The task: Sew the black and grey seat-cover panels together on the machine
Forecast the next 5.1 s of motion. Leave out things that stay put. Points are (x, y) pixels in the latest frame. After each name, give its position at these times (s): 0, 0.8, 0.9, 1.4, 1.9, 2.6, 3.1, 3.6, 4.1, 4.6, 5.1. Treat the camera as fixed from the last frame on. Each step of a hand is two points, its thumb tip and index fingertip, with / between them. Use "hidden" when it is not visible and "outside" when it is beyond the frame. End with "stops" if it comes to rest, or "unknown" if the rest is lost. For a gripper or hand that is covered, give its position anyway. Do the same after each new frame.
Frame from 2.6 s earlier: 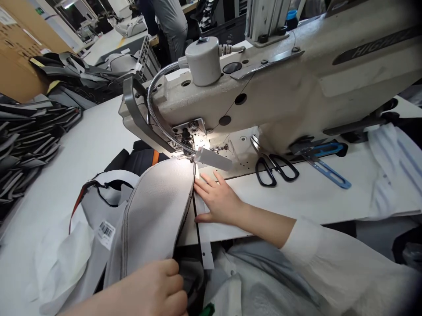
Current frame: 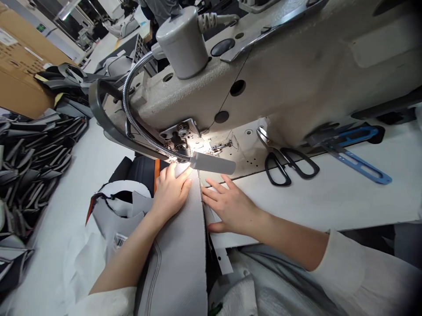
black and grey seat-cover panels: (165, 241) (167, 240) (167, 240) (168, 243) (165, 232) (149, 268) (167, 246) (164, 225) (158, 223) (154, 249) (161, 227)
left hand: (189, 179)/(190, 168) (192, 183)/(190, 171) (192, 183)/(189, 173) (192, 183)/(192, 171) (190, 171)/(191, 174) (186, 186)/(191, 172) (197, 193)/(196, 176) (185, 168)/(187, 175) (193, 249)/(200, 209) (171, 229)/(187, 192) (197, 221)/(199, 192)
right hand: (206, 227)/(200, 196) (205, 226)/(201, 193) (205, 229)/(201, 193) (207, 220)/(212, 212) (210, 230)/(210, 234) (183, 266)/(194, 283) (210, 254)/(212, 259) (202, 222)/(196, 223) (206, 247)/(202, 232) (193, 230)/(199, 235) (205, 231)/(200, 225)

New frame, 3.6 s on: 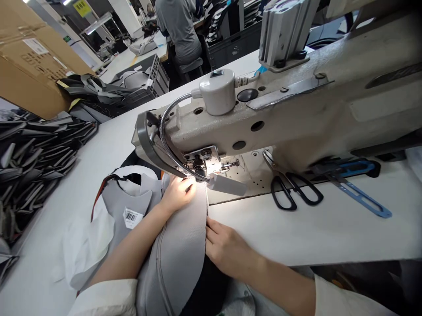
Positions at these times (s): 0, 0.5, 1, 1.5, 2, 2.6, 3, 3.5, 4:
black and grey seat-cover panels: (168, 241) (161, 238) (161, 269) (166, 243) (167, 232) (162, 239) (162, 255) (166, 260) (163, 253)
left hand: (192, 183)/(193, 190) (195, 270)/(205, 227) (178, 247)/(194, 208) (202, 240)/(204, 209) (194, 210)/(205, 192) (193, 227)/(199, 200) (183, 241)/(194, 213) (194, 238)/(200, 206) (172, 224)/(183, 200)
right hand: (207, 242)/(200, 242) (209, 269)/(205, 252) (201, 250)/(206, 256) (209, 251)/(205, 245) (203, 223)/(197, 217) (265, 309)/(249, 300) outside/(213, 303) (235, 275)/(262, 285) (200, 246)/(190, 250)

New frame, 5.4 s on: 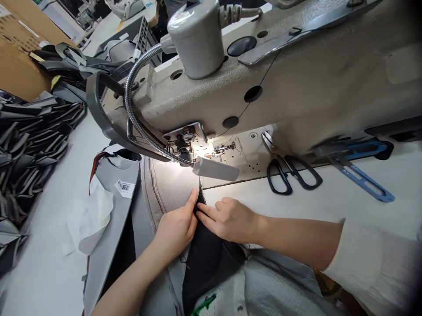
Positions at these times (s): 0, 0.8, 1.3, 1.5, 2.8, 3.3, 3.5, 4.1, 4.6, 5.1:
black and grey seat-cover panels: (162, 233) (157, 217) (157, 218) (155, 226) (153, 226) (137, 210) (136, 204) (149, 172) (135, 216) (138, 222)
left hand: (190, 213)/(194, 190) (188, 197)/(197, 179) (186, 195)/(193, 175) (176, 202)/(189, 180) (195, 182)/(200, 177) (214, 189)/(211, 197) (209, 190)/(203, 198) (197, 190)/(190, 197) (207, 201)/(213, 195) (166, 197)/(174, 177)
right hand: (209, 217)/(200, 212) (207, 203)/(196, 199) (216, 203)/(196, 198) (210, 218)/(194, 218) (213, 185)/(208, 184) (215, 198)/(211, 201) (218, 198)/(204, 196) (205, 188)/(201, 187) (215, 184)/(206, 183) (191, 214)/(182, 218)

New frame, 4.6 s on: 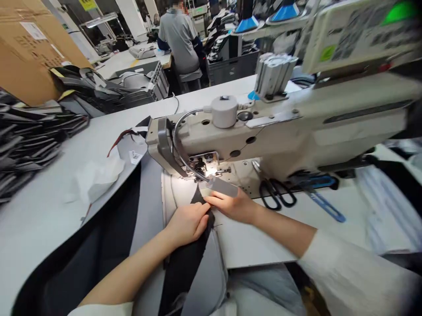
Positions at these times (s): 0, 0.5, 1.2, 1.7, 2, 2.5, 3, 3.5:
black and grey seat-cover panels: (138, 228) (139, 235) (140, 233) (138, 234) (138, 231) (146, 230) (146, 235) (140, 231)
left hand: (206, 216)/(210, 212) (165, 212)/(174, 193) (170, 201)/(190, 191) (173, 201)/(191, 192) (176, 202)/(192, 192) (185, 196)/(191, 193) (177, 213)/(179, 189) (166, 201)/(170, 199)
right hand: (214, 200)/(206, 199) (191, 228)/(182, 232) (190, 225)/(181, 222) (187, 232)/(178, 223) (189, 226)/(186, 223) (197, 209)/(188, 211) (203, 211)/(197, 212) (195, 216)/(184, 213)

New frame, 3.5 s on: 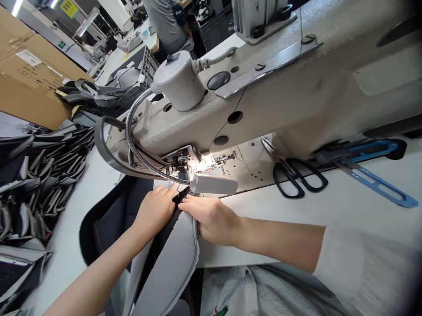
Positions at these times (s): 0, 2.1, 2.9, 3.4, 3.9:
black and grey seat-cover panels: (142, 237) (141, 239) (142, 230) (144, 229) (141, 227)
left hand: (169, 201)/(175, 197) (183, 216)/(186, 196) (180, 194)/(183, 193) (194, 190)/(200, 190) (186, 192)/(190, 186)
right hand: (196, 216)/(184, 214) (207, 206)/(199, 205) (195, 221)/(189, 208) (198, 207)/(193, 196) (197, 200)/(192, 193)

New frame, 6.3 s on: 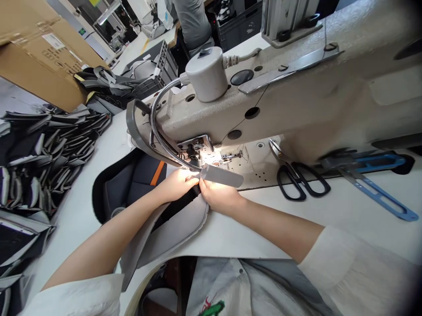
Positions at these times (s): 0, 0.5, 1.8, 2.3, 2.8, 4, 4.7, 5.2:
black and grey seat-cover panels: (148, 204) (147, 204) (148, 201) (148, 198) (142, 203) (145, 191) stops
left hand: (196, 178)/(201, 180) (190, 180)/(198, 180) (196, 188)/(198, 192) (198, 181)/(202, 184) (194, 189)/(197, 192) (197, 184)/(198, 189) (198, 183)/(200, 182) (198, 179)/(201, 179)
right hand: (208, 189)/(202, 178) (207, 189)/(198, 178) (208, 199)/(208, 202) (209, 202)/(205, 201) (192, 230)/(182, 210) (192, 228)/(188, 206) (199, 211)/(198, 207) (207, 203)/(205, 207)

